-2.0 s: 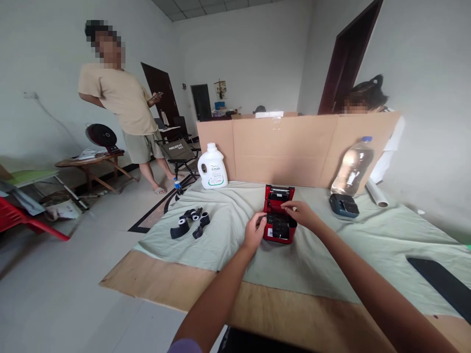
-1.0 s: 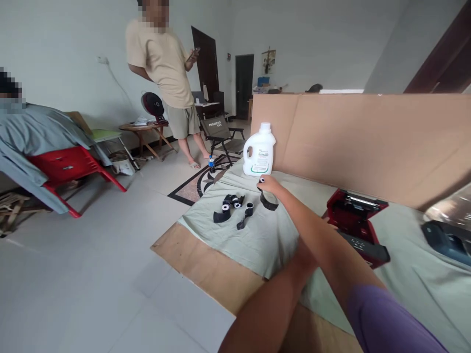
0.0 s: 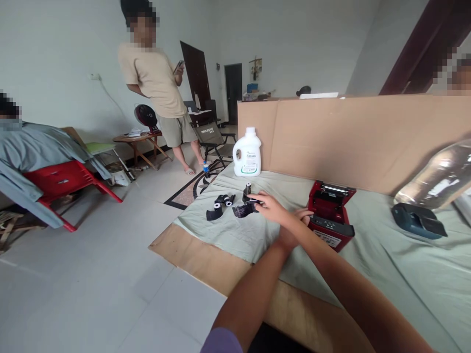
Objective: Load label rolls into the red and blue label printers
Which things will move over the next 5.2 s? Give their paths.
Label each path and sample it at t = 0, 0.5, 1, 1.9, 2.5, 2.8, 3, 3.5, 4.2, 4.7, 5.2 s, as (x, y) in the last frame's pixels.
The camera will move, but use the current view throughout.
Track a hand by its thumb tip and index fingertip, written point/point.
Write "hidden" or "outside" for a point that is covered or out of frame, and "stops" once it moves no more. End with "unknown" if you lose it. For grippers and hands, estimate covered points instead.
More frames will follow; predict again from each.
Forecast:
red label printer: (330, 220) (332, 225) (333, 225) (329, 226) (329, 224) (329, 224) (325, 223) (325, 222) (327, 223) (283, 187) (255, 178)
black label roll: (248, 191) (248, 191) (248, 191) (248, 191) (248, 191) (248, 191) (248, 191) (251, 192) (242, 221) stops
black label roll: (247, 207) (326, 210) (322, 216) hidden hidden hidden hidden hidden hidden hidden hidden
left hand: (308, 217)/(315, 214) (312, 221)/(314, 211) (324, 232)/(329, 223) (326, 235)/(331, 225) (317, 224)/(319, 213) (315, 223)/(318, 214) (284, 198)/(283, 191) (254, 192)/(255, 189) (297, 218)/(295, 206) (270, 188)/(269, 183) (247, 175)/(245, 176)
right hand: (256, 204)/(247, 196) (329, 200)/(320, 198) (322, 212)/(314, 209) (350, 210)/(344, 201) (344, 221)/(345, 205) (345, 222)/(345, 206) (345, 222)/(345, 207) (346, 223)/(346, 207) (338, 247)/(348, 220) (285, 203)/(291, 183) unknown

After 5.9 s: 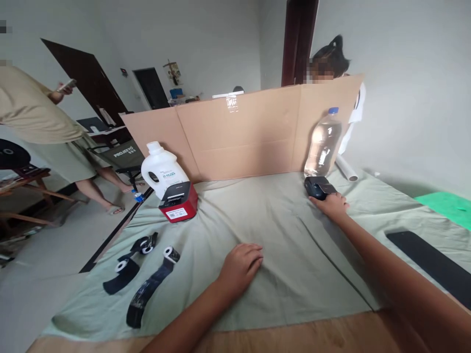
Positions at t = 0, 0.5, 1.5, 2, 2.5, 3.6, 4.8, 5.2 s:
dark blue label printer: (319, 187) (290, 206) (260, 230) (259, 230) (260, 231) (260, 224) (258, 226) (260, 234)
black label roll: (163, 269) (163, 269) (163, 269) (163, 269) (163, 269) (163, 269) (164, 257) (174, 238)
left hand: (260, 261)/(264, 259) (270, 283)/(274, 261) (249, 228)/(245, 221) (250, 227)/(247, 224) (247, 229)/(248, 219) (258, 230)/(257, 222) (171, 255)/(172, 243) (178, 235)/(166, 218)
right hand: (311, 197)/(331, 191) (281, 220)/(297, 208) (252, 248)/(268, 225) (252, 247)/(269, 222) (252, 247)/(270, 222) (251, 246)/(272, 221) (251, 245)/(271, 221) (255, 236)/(257, 223)

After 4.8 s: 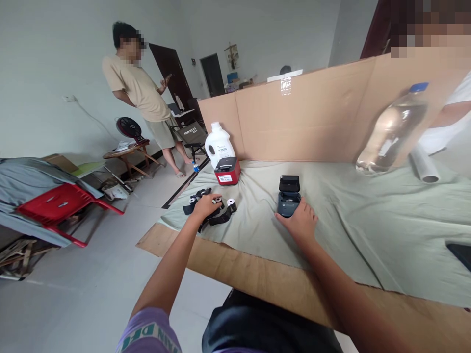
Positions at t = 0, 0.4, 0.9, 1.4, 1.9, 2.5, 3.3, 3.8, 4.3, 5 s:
dark blue label printer: (288, 198) (289, 200) (291, 203) (290, 207) (290, 205) (292, 212) (340, 183) (370, 190) (374, 185) (374, 185)
black label roll: (216, 203) (227, 185) (288, 193) (288, 204) (287, 207) hidden hidden hidden hidden hidden
left hand: (220, 202)/(221, 196) (230, 183)/(223, 173) (291, 212)/(281, 190) (287, 215)/(282, 200) (286, 214)/(280, 202) (289, 218)/(290, 218) (335, 195)/(332, 174) (364, 198)/(359, 178) (222, 166)/(217, 161) (224, 168)/(224, 163)
right hand: (279, 212)/(302, 198) (284, 201)/(288, 194) (294, 193)/(287, 188) (294, 194)/(284, 189) (294, 192)/(296, 183) (294, 197)/(290, 191) (363, 166)/(344, 174) (394, 171)/(378, 178) (273, 177)/(275, 168) (228, 174)/(241, 158)

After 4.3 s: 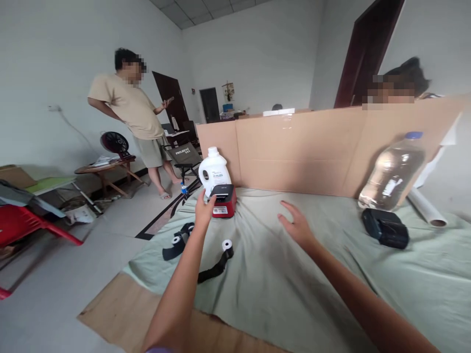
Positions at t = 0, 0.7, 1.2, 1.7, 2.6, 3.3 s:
red label printer: (222, 201) (226, 198) (293, 234) (294, 243) stops
left hand: (218, 197)/(211, 190) (219, 199)/(219, 193) (282, 247)/(277, 226) (286, 262)/(276, 235) (280, 253)/(276, 243) (278, 253)/(277, 239)
right hand: (279, 215)/(279, 203) (223, 206)/(239, 188) (290, 252)/(312, 223) (295, 266)/(318, 234) (295, 266)/(315, 235) (302, 224)/(297, 226)

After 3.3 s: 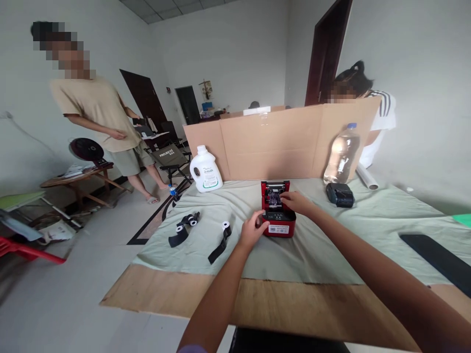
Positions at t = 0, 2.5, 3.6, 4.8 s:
black label roll: (274, 200) (210, 223) stops
black label roll: (224, 237) (248, 214) (251, 219) (277, 213)
left hand: (266, 223)/(265, 214) (263, 223)/(260, 222) (246, 205)/(253, 204) (276, 225)/(283, 219)
right hand: (282, 199)/(279, 201) (247, 203)/(250, 206) (259, 208)/(252, 206) (289, 189)/(287, 191)

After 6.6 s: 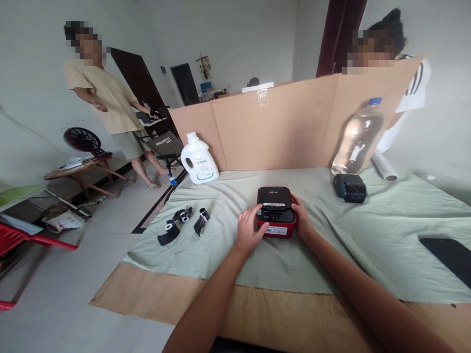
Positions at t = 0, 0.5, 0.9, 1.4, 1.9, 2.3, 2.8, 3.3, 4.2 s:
red label printer: (276, 212) (276, 211) (275, 212) (246, 190) (210, 182) stops
dark blue label printer: (350, 187) (350, 187) (350, 187) (350, 187) (350, 187) (350, 187) (349, 187) (333, 189) (280, 222)
left hand: (267, 222)/(263, 205) (266, 222)/(262, 207) (270, 227)/(258, 203) (240, 208)/(239, 196) (209, 193)/(206, 187) (202, 191)/(197, 185) (285, 249)/(288, 231) (284, 251)/(287, 231) (266, 227)/(270, 218)
right hand: (291, 203)/(286, 191) (290, 206)/(287, 192) (293, 206)/(289, 197) (250, 207)/(254, 182) (212, 191)/(213, 173) (245, 199)/(245, 185) (355, 186)/(374, 183) (324, 197)/(348, 184) (272, 233)/(294, 211)

